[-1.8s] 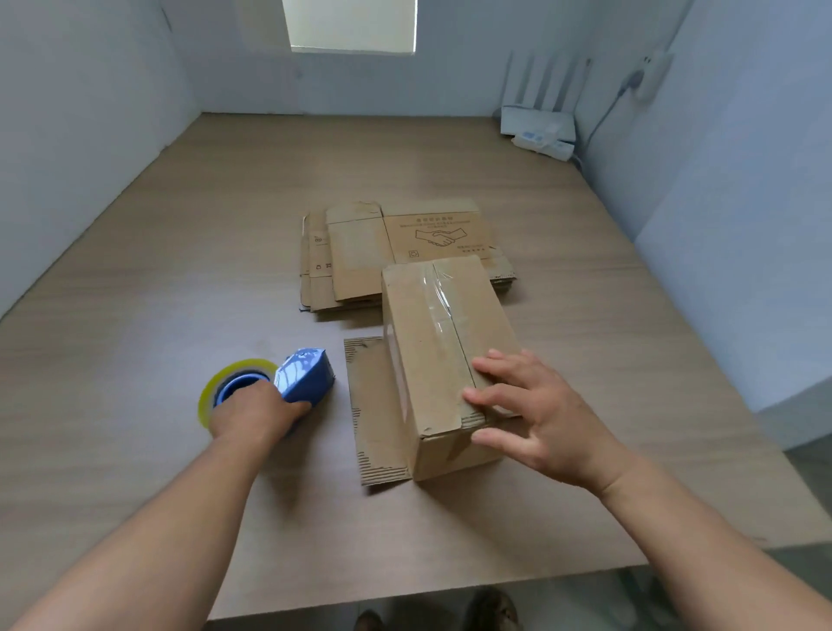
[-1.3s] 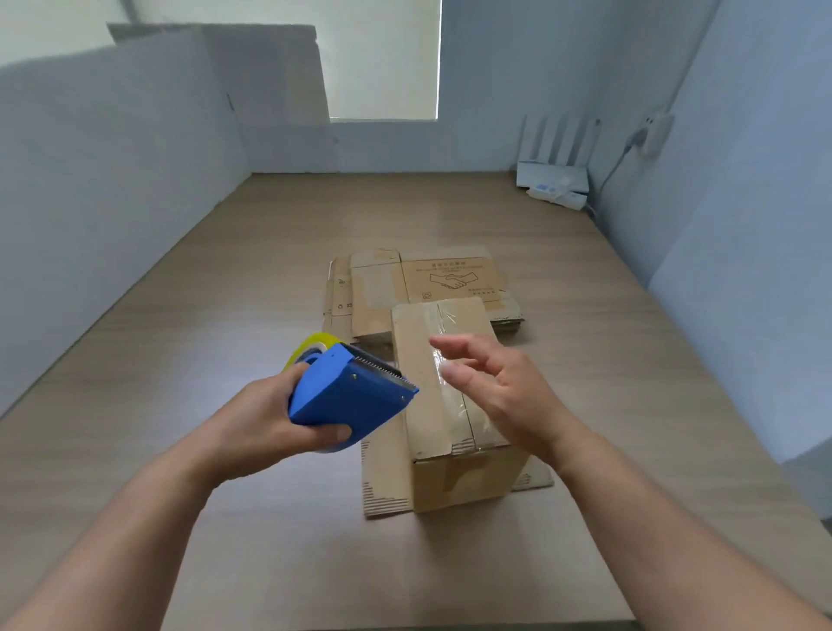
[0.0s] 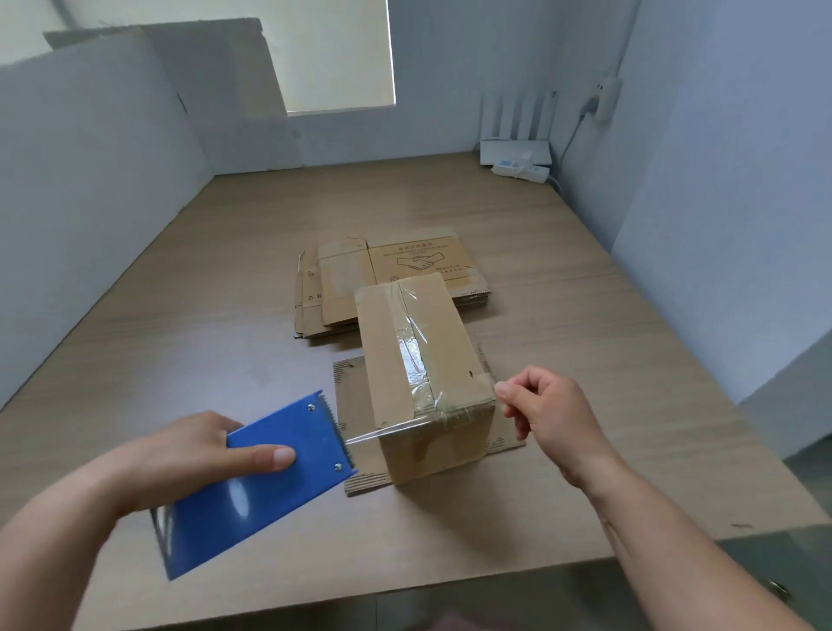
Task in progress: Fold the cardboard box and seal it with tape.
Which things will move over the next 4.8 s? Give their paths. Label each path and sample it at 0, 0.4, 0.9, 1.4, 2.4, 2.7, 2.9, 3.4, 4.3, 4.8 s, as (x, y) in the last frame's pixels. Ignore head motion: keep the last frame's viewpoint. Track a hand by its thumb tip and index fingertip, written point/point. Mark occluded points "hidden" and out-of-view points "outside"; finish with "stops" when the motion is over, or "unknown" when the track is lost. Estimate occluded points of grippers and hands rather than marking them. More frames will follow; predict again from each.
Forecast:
blue tape dispenser with yellow roll: (254, 481) (300, 456) (348, 470) (336, 478) (264, 472) stops
left hand: (290, 464)/(264, 479) (341, 431)/(305, 449) (382, 440)/(352, 462) (377, 443)/(330, 464) (335, 418)/(295, 391) (417, 396)/(372, 376) (403, 396)/(374, 379) (434, 428)/(399, 352) (400, 427)/(362, 366) (369, 439)/(379, 379)
right hand: (498, 386)/(506, 403) (499, 399)/(507, 408) (423, 386)/(478, 334) (419, 390)/(471, 338) (409, 389)/(465, 339) (448, 373)/(503, 341) (472, 371)/(489, 353) (444, 422)/(441, 344) (478, 414)/(468, 377) (482, 418)/(472, 377)

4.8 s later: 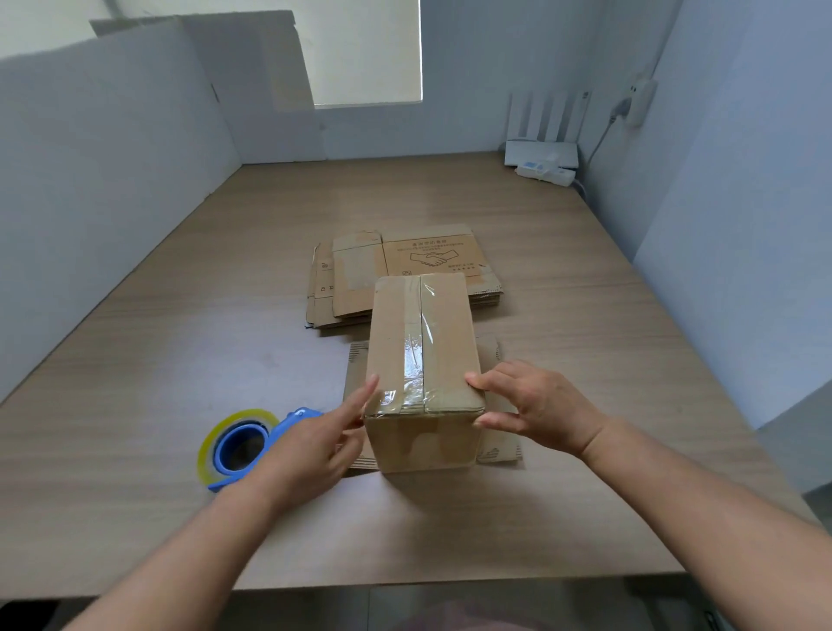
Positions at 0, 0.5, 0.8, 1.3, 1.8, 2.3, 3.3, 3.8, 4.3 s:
narrow taped cardboard box: (424, 372) (427, 370) (456, 388) (503, 403) (459, 383) (442, 369) stops
blue tape dispenser with yellow roll: (257, 453) (257, 453) (257, 453) (257, 453) (257, 453) (257, 453) (333, 366) (370, 381) (305, 392)
left hand: (363, 431)/(376, 372) (391, 426)/(395, 390) (491, 446)/(478, 378) (470, 416)/(395, 355) (478, 432)/(412, 343) (370, 402)/(328, 361) (337, 388)/(340, 362) (377, 399)/(384, 371) (328, 381)/(316, 389)
right hand: (478, 420)/(471, 377) (475, 414)/(473, 372) (505, 385)/(519, 342) (555, 331)/(610, 327) (463, 340)/(486, 300) (448, 372)/(460, 328) (417, 331)/(428, 292) (417, 353)/(409, 345) (500, 340)/(500, 353)

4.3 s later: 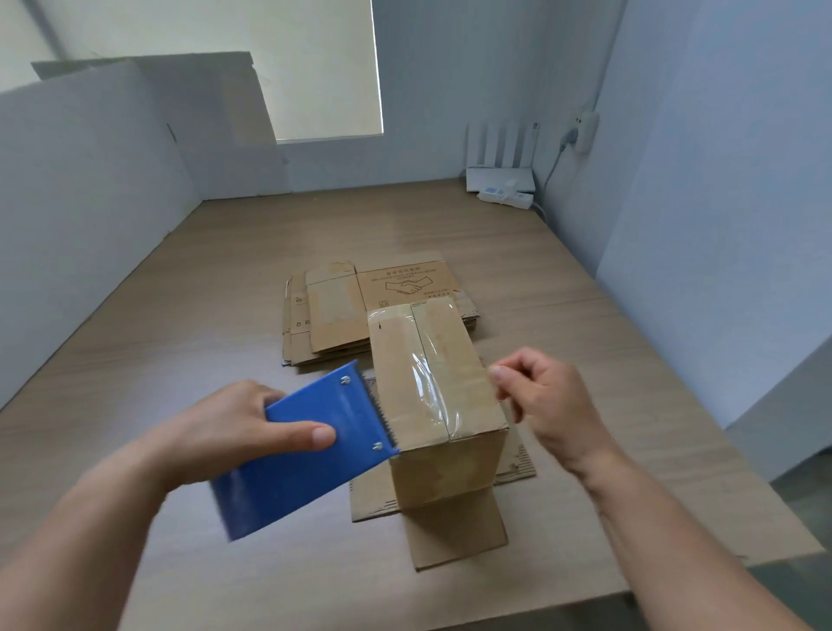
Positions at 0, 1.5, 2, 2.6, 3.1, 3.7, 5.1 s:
blue tape dispenser with yellow roll: (302, 449) (265, 496) (252, 496) (250, 508) stops
left hand: (326, 436)/(308, 440) (325, 459)/(282, 483) (317, 459)/(278, 467) (368, 442)/(324, 408) (393, 419)/(382, 411) (413, 450)/(389, 380) (375, 450)/(371, 395)
right hand: (489, 371)/(491, 385) (489, 403)/(501, 428) (490, 404)/(505, 428) (485, 403)/(499, 422) (473, 393)/(497, 411) (474, 442)/(456, 380) (478, 444)/(467, 398)

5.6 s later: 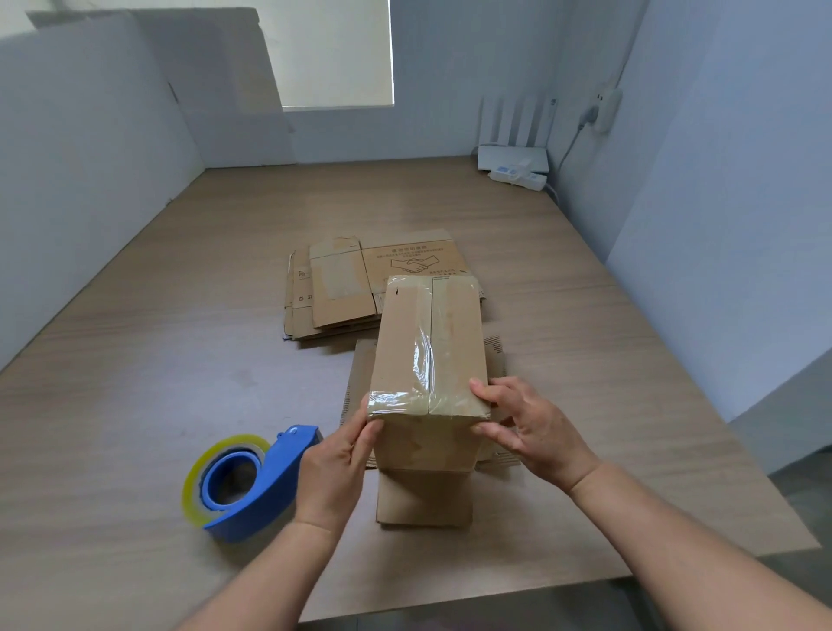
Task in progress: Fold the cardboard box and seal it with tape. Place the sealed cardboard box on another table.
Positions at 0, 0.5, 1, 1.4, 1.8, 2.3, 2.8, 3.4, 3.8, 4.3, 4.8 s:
narrow taped cardboard box: (430, 376) (430, 375) (451, 398) (450, 335) (433, 359) (439, 355) (419, 355) (430, 354) (347, 412) outside hidden
left hand: (376, 424)/(372, 394) (370, 358)/(380, 354) (392, 317)/(401, 332) (331, 277)/(382, 294) (391, 330)/(351, 287) (421, 341)/(409, 347) (361, 335)/(367, 347) (352, 354)/(358, 397) (257, 512)/(292, 594) unknown
right hand: (475, 427)/(469, 383) (490, 333)/(461, 350) (499, 312)/(475, 345) (556, 273)/(502, 319) (513, 309)/(485, 327) (493, 311)/(490, 324) (488, 324)/(498, 353) (517, 321)/(541, 361) (453, 360)/(455, 389) outside unknown

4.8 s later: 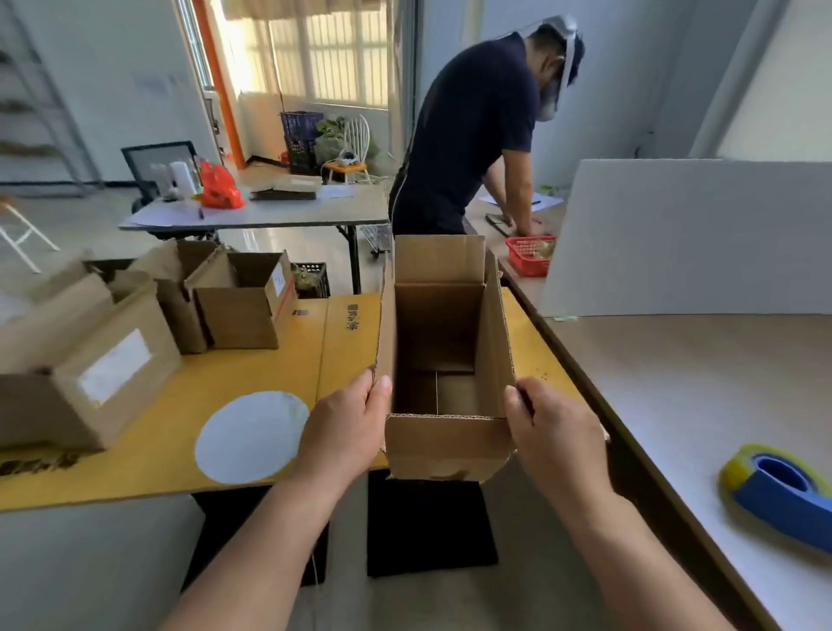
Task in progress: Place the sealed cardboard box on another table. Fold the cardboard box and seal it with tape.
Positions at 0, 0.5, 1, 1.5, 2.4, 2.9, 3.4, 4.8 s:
narrow taped cardboard box: (445, 364) (237, 353) (167, 342) (160, 348) (144, 349) (157, 353) (157, 353) hidden
left hand: (383, 372)/(371, 412) (165, 355)/(177, 371) (98, 335)/(98, 333) (88, 326)/(92, 337) (82, 329)/(90, 322) (103, 299)/(110, 280) (315, 402)/(326, 373) outside
right hand: (506, 386)/(505, 387) (273, 352)/(285, 357) (190, 340)/(203, 345) (164, 324)/(189, 335) (167, 331)/(176, 338) (194, 322)/(222, 317) (336, 422)/(365, 404) outside

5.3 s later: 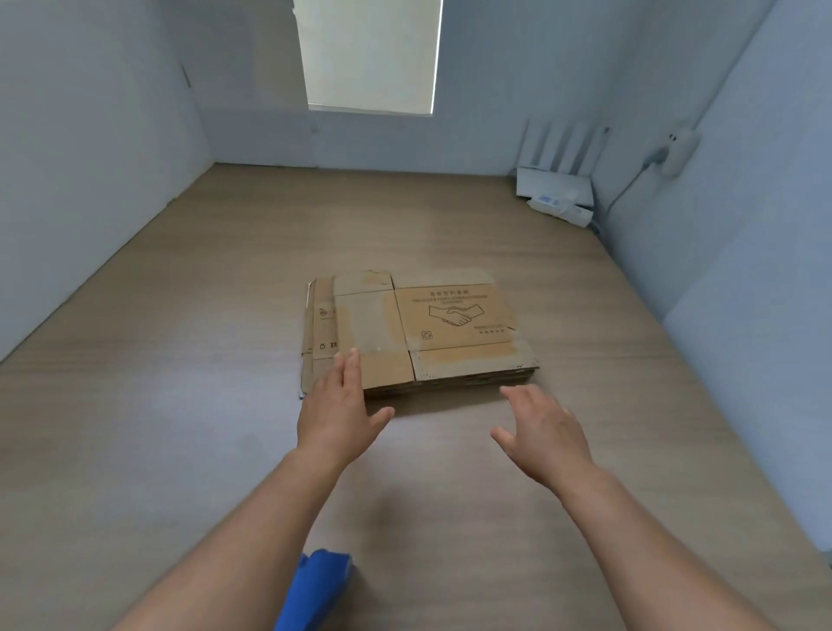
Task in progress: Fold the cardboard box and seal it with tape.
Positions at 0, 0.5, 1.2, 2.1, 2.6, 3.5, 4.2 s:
blue tape dispenser with yellow roll: (309, 592) (309, 592) (309, 592) (309, 592) (309, 592) (309, 592) (266, 626)
cardboard box with handshake print: (432, 328) (429, 329) (523, 350) (558, 509) (534, 502) (534, 527) (533, 527)
left hand: (391, 400)/(348, 340) (398, 383)/(359, 342) (398, 319)/(399, 370) (505, 500)/(475, 476) (476, 462)/(449, 469) (458, 477)/(452, 491) (348, 591)/(272, 588)
right hand: (493, 419)/(503, 378) (493, 384)/(535, 343) (650, 298)/(661, 306) (652, 355)/(628, 388) (642, 425)/(579, 456) (592, 474)/(584, 413) (585, 476)/(581, 458)

